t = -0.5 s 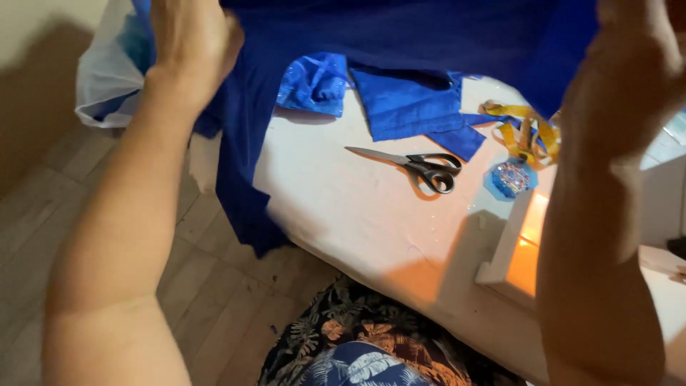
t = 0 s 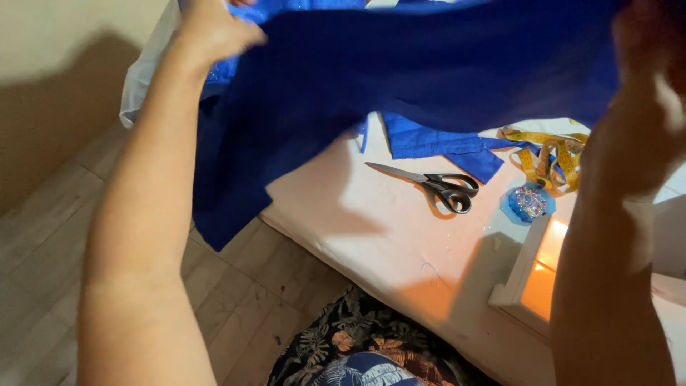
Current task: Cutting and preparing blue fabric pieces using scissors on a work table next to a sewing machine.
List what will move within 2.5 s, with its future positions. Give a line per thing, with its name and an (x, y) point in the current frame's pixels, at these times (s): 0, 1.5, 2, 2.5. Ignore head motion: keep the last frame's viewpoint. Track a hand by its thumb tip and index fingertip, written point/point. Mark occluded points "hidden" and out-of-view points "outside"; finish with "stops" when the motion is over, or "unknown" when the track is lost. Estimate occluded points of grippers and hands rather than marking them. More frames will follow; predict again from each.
large dark blue fabric piece: (386, 70) (468, 195) (412, 117) (368, 57)
left hand: (250, 37)/(247, 10) (323, 190)/(337, 164) unknown

